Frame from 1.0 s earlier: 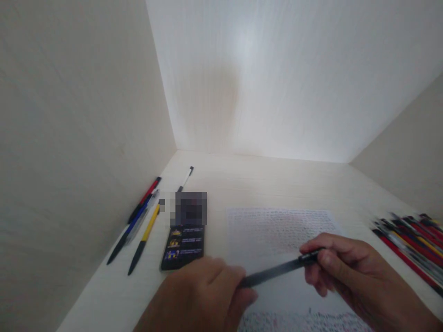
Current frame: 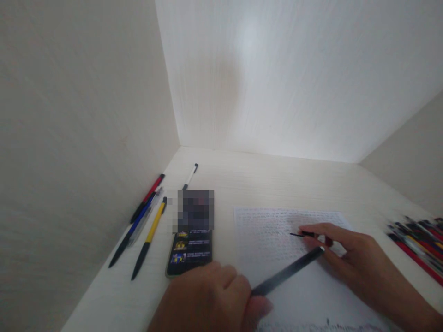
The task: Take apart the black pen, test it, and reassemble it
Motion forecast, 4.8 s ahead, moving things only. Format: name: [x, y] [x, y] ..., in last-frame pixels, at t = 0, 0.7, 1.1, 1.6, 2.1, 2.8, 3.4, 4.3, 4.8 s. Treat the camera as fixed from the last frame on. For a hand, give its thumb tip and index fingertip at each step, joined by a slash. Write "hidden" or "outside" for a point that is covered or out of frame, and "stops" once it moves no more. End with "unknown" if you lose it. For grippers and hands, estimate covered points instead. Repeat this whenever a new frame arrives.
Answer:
black pen barrel: [287, 271] [285, 265] [278, 256] [274, 265] [306, 281] [318, 274] [286, 273] [297, 258] [297, 258]
black pen clicker cap: [302, 234] [269, 222] stops
left hand: [249, 292]/[239, 307] [242, 284]/[238, 305] [238, 277]/[238, 295] [245, 281]/[241, 297] [274, 297]/[259, 320] outside [251, 271]/[251, 248] [264, 284]/[267, 295] [256, 281]/[265, 299]
right hand: [308, 239]/[297, 231] [280, 239]/[272, 229] [315, 241]/[302, 244] [305, 241]/[294, 245] [327, 227]/[316, 273] [318, 305]/[327, 318] [310, 279]/[302, 290] [326, 225]/[313, 235] [326, 229]/[320, 237]

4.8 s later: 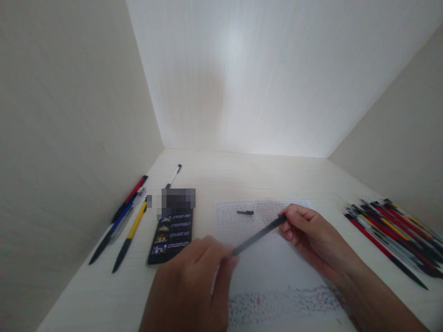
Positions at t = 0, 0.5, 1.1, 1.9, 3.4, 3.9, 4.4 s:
black pen barrel: [260, 235] [261, 233] [253, 234] [253, 240] [255, 246] [255, 244] [255, 252]
left hand: [222, 255]/[230, 270] [225, 253]/[229, 272] [223, 252]/[227, 259] [227, 254]/[230, 260] [233, 258]/[231, 261] [225, 258]/[220, 275] [235, 261]/[240, 267]
right hand: [284, 209]/[281, 218] [283, 209]/[278, 217] [277, 214]/[274, 220] [272, 224]/[265, 228] [266, 243]/[267, 241] [268, 239]/[268, 237] [268, 251]/[268, 245]

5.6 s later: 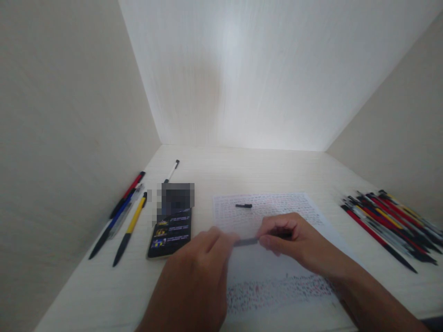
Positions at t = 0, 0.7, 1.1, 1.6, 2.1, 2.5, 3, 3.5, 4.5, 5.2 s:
black pen barrel: [249, 241] [250, 241] [251, 243] [250, 242] [246, 240] [242, 218] [230, 172] [228, 171] hidden hidden
black pen grip tip: hidden hidden hidden hidden [222, 241] [220, 202] [219, 162] hidden hidden hidden
thin ink refill: hidden hidden hidden hidden hidden hidden [254, 183] [259, 191] [266, 187] [260, 191]
left hand: [213, 261]/[238, 246] [224, 245]/[235, 250] [228, 250]/[242, 253] [221, 251]/[243, 245] [224, 246]/[235, 239] [231, 205]/[219, 194] [231, 165]/[221, 158] [229, 176]/[234, 165] [255, 209]/[252, 204] [247, 195]/[242, 199]
right hand: [260, 241]/[261, 246] [258, 245]/[260, 251] [258, 247]/[252, 248] [258, 245]/[258, 251] [256, 245]/[261, 253] [253, 228]/[249, 238] [255, 185]/[251, 192] [258, 190]/[253, 193] [266, 187]/[261, 191] [259, 193]/[254, 198]

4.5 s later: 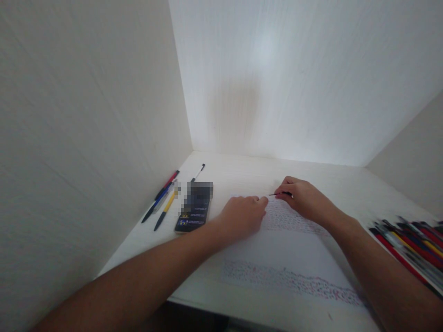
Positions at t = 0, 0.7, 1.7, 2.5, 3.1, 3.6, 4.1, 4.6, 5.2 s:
black pen barrel: hidden hidden [262, 194] [253, 196] [252, 198] [254, 201] [257, 197] [256, 202] [255, 203]
thin ink refill: [280, 195] [271, 197] [274, 183] [273, 190] [275, 188] [277, 188] [272, 188] [276, 184] [278, 184]
left hand: [264, 212]/[262, 208] [258, 199]/[254, 202] [261, 200]/[255, 199] [249, 198]/[246, 198] [247, 200]/[242, 201] [250, 201]/[246, 200] [258, 198]/[252, 199] [256, 200]/[249, 202] [252, 203]/[247, 202]
right hand: [279, 194]/[275, 198] [271, 199]/[265, 203] [270, 185]/[272, 189] [276, 180]/[280, 184] [277, 182]/[277, 186] [276, 183]/[278, 186] [269, 186]/[272, 188] [277, 180]/[277, 184] [277, 180]/[279, 184]

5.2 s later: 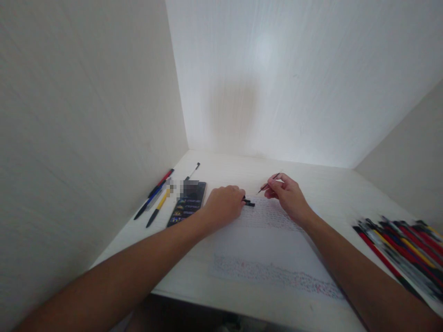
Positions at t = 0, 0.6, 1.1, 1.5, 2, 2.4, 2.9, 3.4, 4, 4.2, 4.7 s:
black pen barrel: [246, 201] [253, 211] [259, 222] [259, 229] stops
thin ink refill: [269, 184] [271, 181] [274, 180] [323, 272] [329, 290] [343, 301] [345, 298] [340, 296] [332, 296] stops
left hand: [244, 201]/[239, 201] [242, 178]/[251, 185] [266, 233]/[257, 230] [272, 258]/[250, 237] [272, 258]/[250, 236] [273, 259]/[250, 237] [275, 261]/[250, 236] [274, 261]/[249, 236] [273, 258]/[249, 236] [275, 261]/[249, 236] [276, 261]/[250, 236]
right hand: [268, 179]/[270, 183] [266, 182]/[267, 186] [266, 185]/[266, 187] [298, 284]/[294, 289] [299, 295]/[294, 298] [302, 293]/[297, 297] [300, 285]/[298, 291] [303, 295]/[303, 302] [303, 296]/[300, 299] stops

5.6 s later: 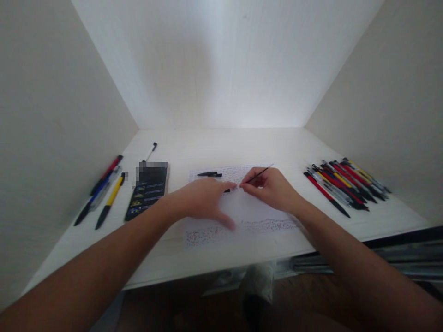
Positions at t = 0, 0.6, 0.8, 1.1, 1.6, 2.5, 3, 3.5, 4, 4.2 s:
black pen barrel: [227, 191] [228, 191] [228, 191] [228, 192] [228, 192] [228, 192] [228, 192] [228, 192] [228, 192] [213, 172]
thin ink refill: [256, 176] [256, 180] [256, 181] [256, 180] [257, 181] [258, 181] [259, 181] [259, 180] [265, 177] [268, 168]
left hand: [235, 229]/[236, 185] [235, 229]/[236, 185] [235, 229]/[236, 184] [236, 229]/[236, 184] [236, 227]/[237, 184] [235, 227]/[236, 184] [235, 227]/[237, 184] [235, 227]/[236, 184] [234, 228]/[236, 186] [218, 177]/[219, 170]
right hand: [244, 188]/[244, 187] [244, 189]/[244, 189] [244, 189]/[244, 189] [244, 189]/[244, 189] [245, 190]/[244, 189] [246, 189]/[245, 189] [247, 190]/[245, 190] [247, 189]/[246, 189] [249, 184]/[250, 184] [251, 172]/[255, 171]

